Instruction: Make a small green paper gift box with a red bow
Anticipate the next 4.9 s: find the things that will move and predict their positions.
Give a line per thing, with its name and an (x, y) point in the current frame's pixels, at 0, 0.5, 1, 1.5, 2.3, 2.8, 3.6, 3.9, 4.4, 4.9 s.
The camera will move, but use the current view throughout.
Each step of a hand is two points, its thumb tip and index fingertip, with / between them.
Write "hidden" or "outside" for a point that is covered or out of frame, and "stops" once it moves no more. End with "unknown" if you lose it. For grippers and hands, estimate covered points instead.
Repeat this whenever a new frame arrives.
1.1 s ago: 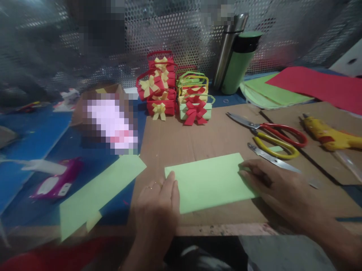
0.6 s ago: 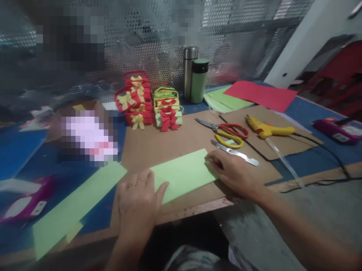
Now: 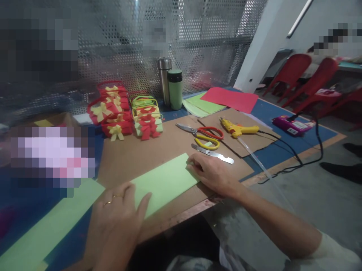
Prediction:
wide light green paper sheet: (162, 184) (162, 184) (163, 181) (167, 179) (167, 183) (169, 179) (164, 182) (164, 187) (165, 180) (167, 178)
left hand: (147, 198)/(135, 191) (150, 199)/(134, 187) (151, 199)/(147, 182) (154, 199)/(145, 184) (155, 199)/(145, 184) (155, 196)/(144, 183) (165, 228)/(158, 205) (147, 226)/(151, 211) (131, 203)/(135, 206) (166, 189)/(157, 202)
right hand: (190, 166)/(190, 166) (190, 166)/(190, 166) (191, 165)/(190, 165) (191, 164)/(190, 166) (192, 201)/(194, 201) (199, 182)/(207, 185) (191, 178)/(195, 179) (191, 190)/(192, 192) (189, 185)/(191, 190) (188, 184)/(190, 187)

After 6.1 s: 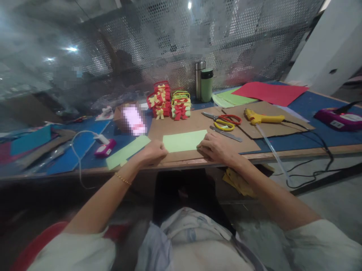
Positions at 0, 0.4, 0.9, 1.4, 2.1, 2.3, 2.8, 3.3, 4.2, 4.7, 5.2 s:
wide light green paper sheet: (185, 141) (184, 141) (185, 140) (184, 140) (183, 141) (184, 140) (183, 140) (183, 141) (185, 139) (187, 139) (182, 132)
left hand: (166, 156)/(160, 158) (159, 157)/(153, 159) (182, 145)/(179, 149) (178, 149)/(182, 149) (177, 149)/(181, 149) (177, 149)/(180, 148) (177, 149)/(182, 148) (170, 150)/(166, 153) (182, 156)/(181, 146) (183, 156)/(181, 145) (167, 133)/(164, 123)
right hand: (199, 147)/(199, 151) (199, 148)/(200, 151) (200, 147)/(200, 151) (185, 148)/(189, 149) (206, 149)/(211, 151) (210, 148)/(217, 150) (205, 139)/(207, 142) (200, 145)/(203, 147) (196, 137)/(197, 132) (201, 131)/(204, 135) (199, 128)/(190, 125)

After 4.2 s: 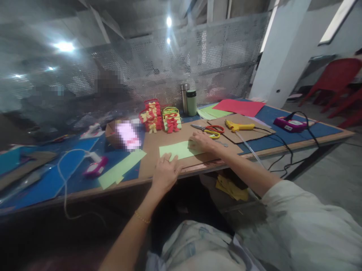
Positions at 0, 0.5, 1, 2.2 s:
wide light green paper sheet: (180, 150) (182, 149) (177, 143) (183, 151)
left hand: (180, 165)/(177, 156) (181, 165)/(177, 156) (163, 145)/(159, 136) (174, 173)/(175, 164)
right hand: (190, 147)/(190, 143) (194, 141)/(197, 144) (193, 138)/(184, 136) (200, 159)/(202, 166)

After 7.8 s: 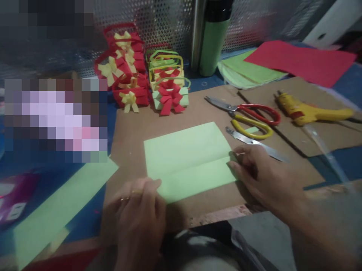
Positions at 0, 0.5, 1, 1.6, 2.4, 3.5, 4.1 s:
wide light green paper sheet: (189, 163) (186, 159) (184, 157) (187, 156) (186, 159) (184, 154) (187, 154)
left hand: (151, 193)/(161, 183) (151, 195)/(169, 172) unknown
right hand: (233, 160)/(235, 157) (232, 159)/(234, 157) (231, 158)/(234, 156) (232, 158)/(234, 159) (216, 172)/(201, 169) (214, 168)/(214, 155) (239, 161)/(233, 156)

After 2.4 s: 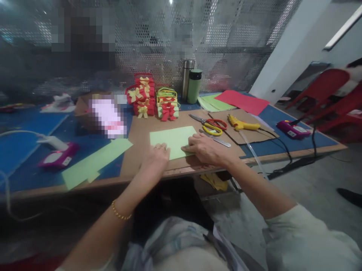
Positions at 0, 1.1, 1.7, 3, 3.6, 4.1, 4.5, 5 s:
left hand: (161, 155)/(167, 153) (173, 151)/(166, 138) (173, 151)/(165, 138) (181, 153)/(176, 156) unknown
right hand: (191, 151)/(183, 152) (191, 151)/(192, 145) (206, 148)/(203, 146) (193, 155)/(195, 155) (195, 155)/(198, 156) (194, 154)/(197, 154) (193, 154)/(196, 156) (191, 155)/(191, 149)

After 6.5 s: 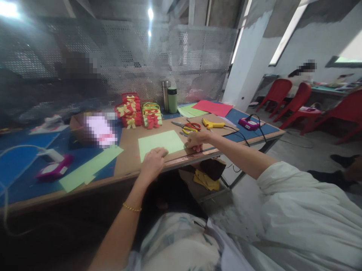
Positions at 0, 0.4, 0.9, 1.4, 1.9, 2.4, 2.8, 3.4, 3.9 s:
left hand: (161, 158)/(168, 155) (161, 159)/(169, 156) (174, 153)/(172, 151) (175, 152)/(172, 152) (176, 151)/(172, 152) (168, 152)/(168, 153) (173, 151)/(168, 153) (149, 160)/(148, 164) (142, 159)/(141, 159)
right hand: (187, 150)/(192, 150) (179, 148)/(178, 151) (179, 151)/(176, 151) (179, 151)/(175, 150) (180, 147)/(176, 149) stops

